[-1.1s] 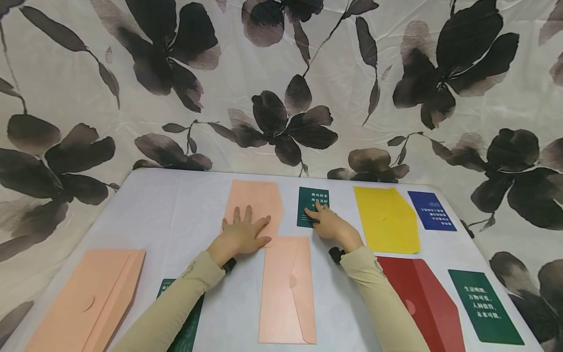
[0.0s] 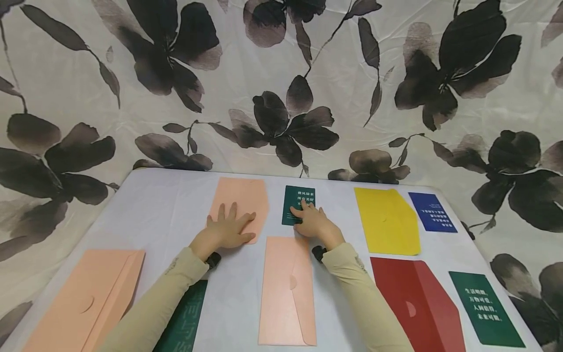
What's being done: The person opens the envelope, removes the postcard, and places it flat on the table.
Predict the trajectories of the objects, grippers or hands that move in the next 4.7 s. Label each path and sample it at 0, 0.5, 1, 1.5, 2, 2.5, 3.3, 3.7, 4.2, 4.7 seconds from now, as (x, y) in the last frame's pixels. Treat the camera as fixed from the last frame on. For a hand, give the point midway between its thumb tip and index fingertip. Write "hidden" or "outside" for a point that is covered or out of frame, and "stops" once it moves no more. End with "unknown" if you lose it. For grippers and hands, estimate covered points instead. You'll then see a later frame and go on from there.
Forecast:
peach envelope: (238, 209) (232, 209) (222, 208) (212, 208) (203, 207) (194, 208) (175, 208) (166, 208) (162, 207) (161, 208)
dark green postcard: (299, 205) (290, 206) (280, 206) (272, 207) (264, 208) (256, 209) (240, 209) (230, 210) (224, 211) (221, 212)
left hand: (246, 222) (241, 221) (231, 222) (221, 222) (212, 221) (204, 222) (184, 223) (176, 224) stops
right hand: (284, 216) (276, 216) (264, 217) (256, 218) unknown

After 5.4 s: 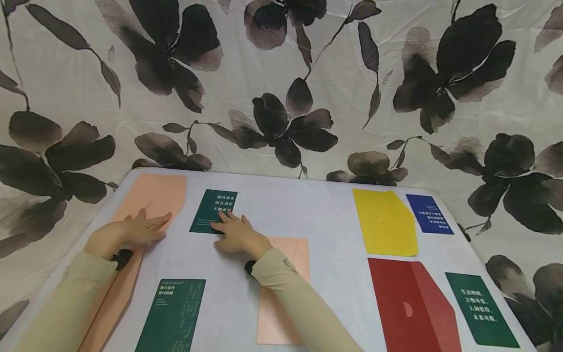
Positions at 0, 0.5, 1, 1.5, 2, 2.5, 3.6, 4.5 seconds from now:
peach envelope: (151, 205) (149, 205) (145, 205) (144, 205) (143, 205) (142, 205) stops
dark green postcard: (214, 211) (206, 212) stops
left hand: (161, 224) (153, 221) (147, 216) (141, 221) (143, 222) (144, 217) (231, 220) (278, 289)
right hand: (205, 232) (197, 233) stops

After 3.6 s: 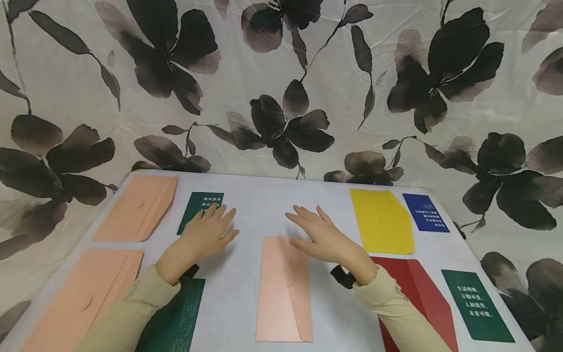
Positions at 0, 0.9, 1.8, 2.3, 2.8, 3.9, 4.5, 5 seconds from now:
left hand: (230, 220) (276, 287) (277, 289) unknown
right hand: (280, 226) (295, 286) (291, 296) (288, 296) (286, 295) (292, 294) (307, 287) (305, 293)

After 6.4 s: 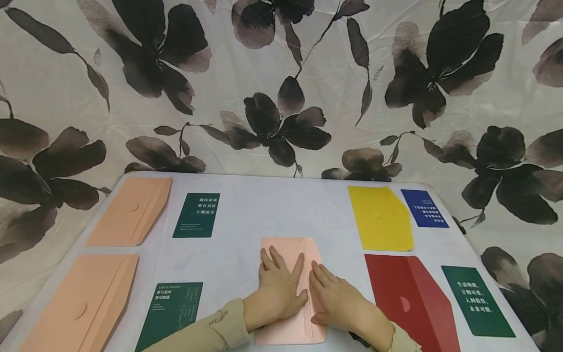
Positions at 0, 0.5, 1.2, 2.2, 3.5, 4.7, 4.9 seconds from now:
left hand: (296, 272) (299, 270) (294, 272) (292, 274) (294, 276) (290, 286) (288, 289)
right hand: (304, 294) (304, 294) (304, 294) (297, 298) (299, 294) (309, 304) (313, 306)

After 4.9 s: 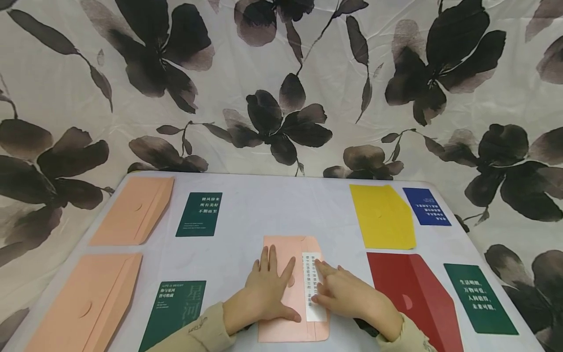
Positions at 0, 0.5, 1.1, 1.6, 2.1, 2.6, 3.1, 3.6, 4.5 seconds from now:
right hand: (314, 302) (308, 288) (302, 289) (301, 288) (299, 290) (300, 290) (300, 291) (303, 288) (304, 273)

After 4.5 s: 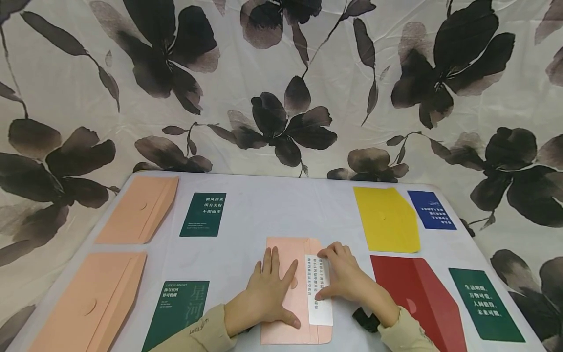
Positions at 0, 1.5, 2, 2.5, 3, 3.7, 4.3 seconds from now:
peach envelope: hidden (294, 289) (291, 290) (284, 294) (277, 296) (268, 299) (267, 300)
white and green postcard: (314, 288) (328, 291) (342, 290) (345, 295) stops
right hand: (308, 275) (328, 263) (340, 260) (342, 263) (340, 265) (337, 269) (336, 263)

